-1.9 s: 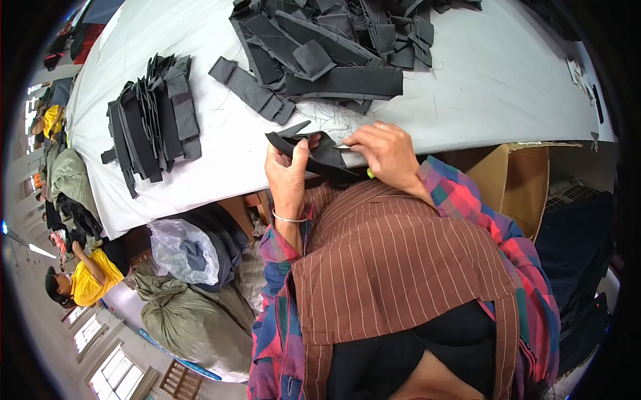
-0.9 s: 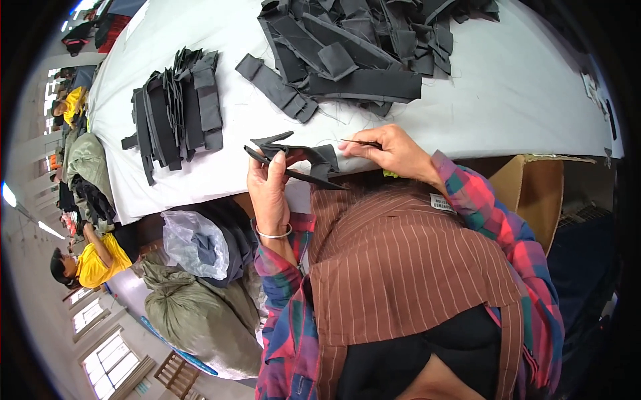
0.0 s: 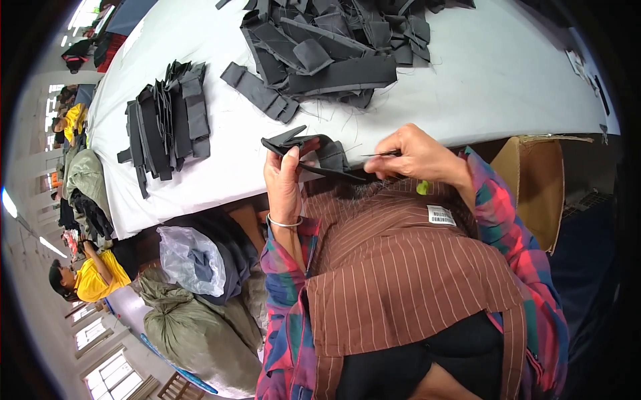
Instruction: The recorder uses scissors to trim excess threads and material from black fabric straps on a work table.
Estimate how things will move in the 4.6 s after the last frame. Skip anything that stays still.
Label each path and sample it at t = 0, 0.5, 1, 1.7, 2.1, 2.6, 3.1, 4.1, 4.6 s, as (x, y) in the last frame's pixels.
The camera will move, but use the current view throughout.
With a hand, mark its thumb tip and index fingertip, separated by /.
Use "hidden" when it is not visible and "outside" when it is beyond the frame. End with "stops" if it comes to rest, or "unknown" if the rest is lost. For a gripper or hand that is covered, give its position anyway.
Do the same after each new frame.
black thread snips with green cord: (385, 154) (337, 153) (355, 180) (404, 86) (386, 104) (350, 60) (323, 69) (366, 96) (384, 90)
black fabric strap: (319, 156) (308, 163) (261, 161) (199, 106) stops
black fabric strap: (288, 48) (288, 48) (288, 48) (288, 48) (291, 77) (279, 119) (281, 121) (330, 104) (345, 151)
black fabric strap: (345, 75) (345, 75) (345, 75) (345, 75) (345, 75) (295, 60) (284, 69) (302, 41) (302, 41)
left hand: (295, 148)/(295, 133) (286, 155)/(289, 148) (232, 149)/(239, 141) (274, 66)/(261, 59) (288, 68)/(289, 52) (292, 108)/(279, 98) (251, 111)/(280, 103) (323, 108)/(326, 105) (335, 169)/(331, 148)
right hand: (371, 172)/(380, 174) (331, 161)/(329, 148) (350, 196)/(334, 184) (390, 92)/(380, 75) (388, 112)/(379, 97) (343, 73)/(338, 51) (316, 76)/(310, 50) (346, 103)/(348, 113) (375, 97)/(367, 81)

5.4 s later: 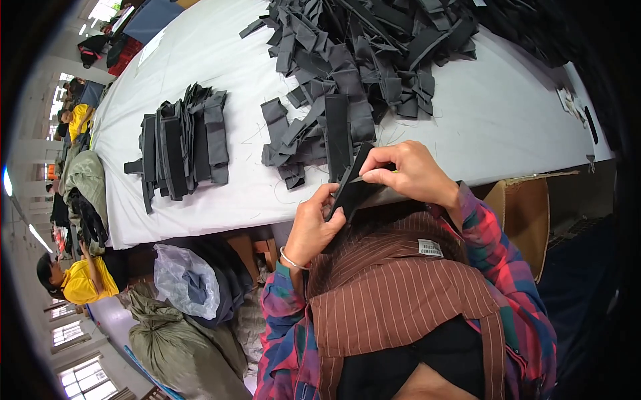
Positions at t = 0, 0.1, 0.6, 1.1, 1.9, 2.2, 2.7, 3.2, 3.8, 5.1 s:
black thread snips with green cord: (375, 171) (384, 161) (379, 165) (369, 174) (393, 156) (376, 192) (363, 192) (377, 176) (372, 187) (366, 146)
black fabric strap: (349, 190) (348, 201) (349, 198) (333, 186) (349, 177) (335, 172) (340, 170) (340, 170) (342, 169) (358, 180)
left hand: (339, 210)/(336, 189) (344, 207)/(343, 190) (349, 207)/(346, 188) (312, 180)/(332, 177) (363, 223)/(352, 178) (351, 209)/(342, 180) (356, 207)/(351, 180) (346, 202)/(350, 181) (340, 199)/(347, 182) (374, 208)/(372, 193)
right hand: (367, 177)/(370, 173) (373, 166)/(373, 161) (368, 168)/(372, 161) (369, 178)/(367, 164) (384, 153)/(386, 145) (375, 195)/(374, 183) (362, 195)/(361, 183) (372, 178)/(376, 169) (371, 190)/(371, 181) (354, 158)/(341, 153)

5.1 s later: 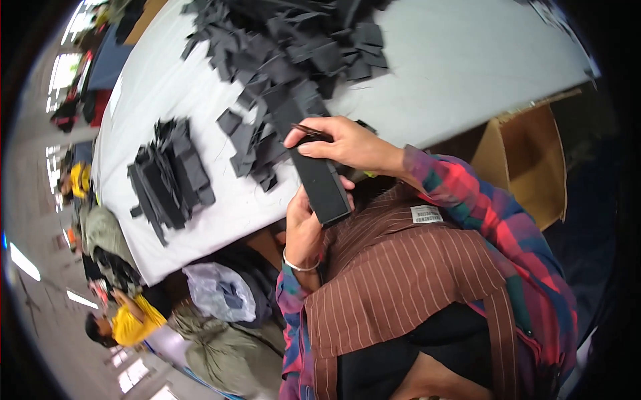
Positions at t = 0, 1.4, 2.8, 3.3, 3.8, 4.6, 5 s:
black thread snips with green cord: (314, 133) (317, 192) (319, 113) (301, 115) (307, 133) (339, 168) (334, 184)
black fabric strap: (314, 172) (273, 157) (294, 164) (296, 162) (280, 134) (288, 142) (295, 136)
left hand: (336, 198)/(337, 178) (317, 175)/(303, 152) (305, 202)/(302, 178) (303, 194)/(299, 173) (290, 180)/(286, 172) (294, 176)/(284, 169) (301, 168)/(287, 167)
right hand: (303, 151)/(291, 149) (317, 194)/(292, 184) (292, 134)/(278, 108) (300, 117)/(292, 106) (300, 156)/(286, 129) (340, 181)/(328, 162) (343, 186)/(338, 174)

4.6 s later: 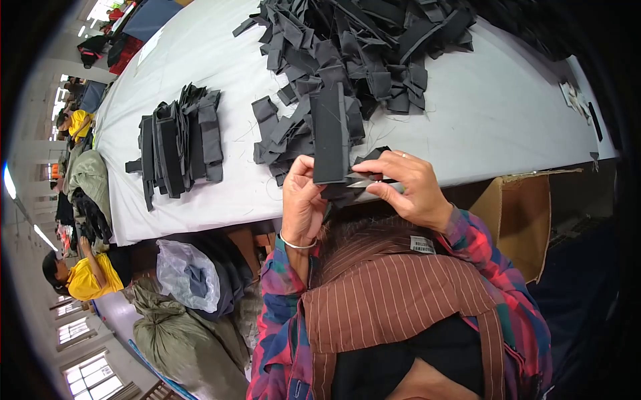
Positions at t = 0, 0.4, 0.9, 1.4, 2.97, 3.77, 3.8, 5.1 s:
black thread snips with green cord: (371, 179) (363, 192) (366, 191) (377, 181) (378, 143) (354, 156) (354, 155) (344, 158)
black fabric strap: (330, 142) (339, 139) (338, 140) (314, 149) (337, 207) (336, 206) (336, 206) (343, 208)
left hand: (325, 174)/(316, 165) (335, 169)/(322, 164) (338, 171)/(322, 166) (309, 175)/(304, 169) (329, 189)/(329, 145) (317, 172)/(333, 162) (318, 172)/(333, 162) (328, 173)/(343, 163)
right hand: (368, 191)/(363, 171) (369, 196)/(370, 184) (373, 194)/(375, 184) (370, 187)/(365, 177) (363, 149)/(359, 133) (357, 163)/(350, 147) (357, 162)/(351, 146) (350, 162)/(345, 150)

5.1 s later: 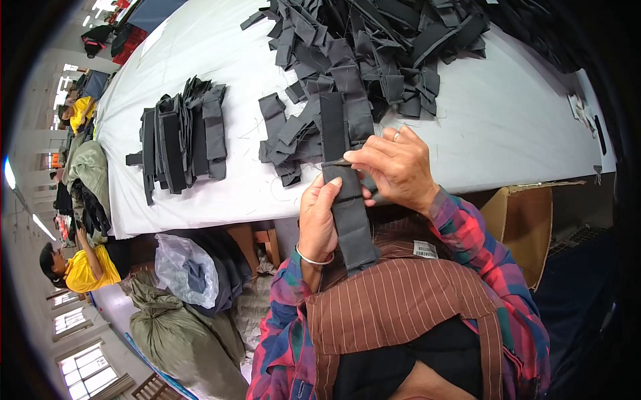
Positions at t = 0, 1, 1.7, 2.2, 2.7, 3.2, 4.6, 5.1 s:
black thread snips with green cord: (353, 162) (360, 186) (357, 197) (349, 202) (344, 195) (358, 200) (346, 199) (379, 174)
black fabric strap: (350, 213) (336, 213) (342, 216) (341, 218) (340, 216) (343, 216) stops
left hand: (335, 177)/(351, 167) (311, 167)/(312, 172) (317, 170)/(314, 176) (312, 171)/(311, 182) (305, 170)/(313, 178) (312, 166)/(323, 169) (319, 168)/(327, 170) (313, 173)/(332, 154)
right hand: (359, 167)/(355, 154) (361, 195)/(357, 177) (355, 203)/(357, 191) (350, 206)/(346, 194) (349, 205)/(331, 197) (356, 205)/(343, 191) (345, 207)/(344, 194) (351, 189)/(351, 176)

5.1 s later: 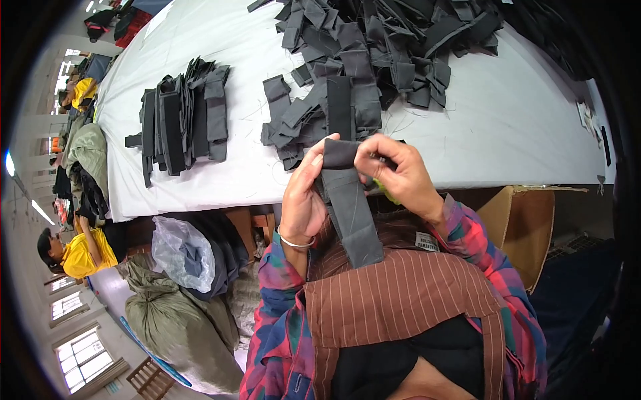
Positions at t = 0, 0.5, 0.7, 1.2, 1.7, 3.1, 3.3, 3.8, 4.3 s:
black thread snips with green cord: (385, 162) (398, 124) (403, 122) (386, 148) (377, 188) (375, 155) (376, 155) (356, 162) (362, 184)
black fabric strap: (350, 202) (355, 161) (357, 162) (348, 156) (339, 152) (323, 173) (320, 171) (322, 170) (346, 182)
left hand: (316, 158)/(336, 140) (350, 184)/(318, 141) (334, 174)/(339, 172) (331, 163)/(341, 152) (329, 166)/(330, 159) (324, 172)/(322, 161) (323, 172)/(323, 162) (324, 167)/(325, 163) (346, 187)/(337, 184)
right hand: (356, 176)/(356, 163) (375, 133)/(370, 125) (383, 147)/(369, 140) (365, 169)/(354, 133) (365, 181)/(354, 177) (358, 163)/(360, 156) (365, 163)/(366, 147) (357, 164)/(355, 154) (363, 179)/(348, 170)

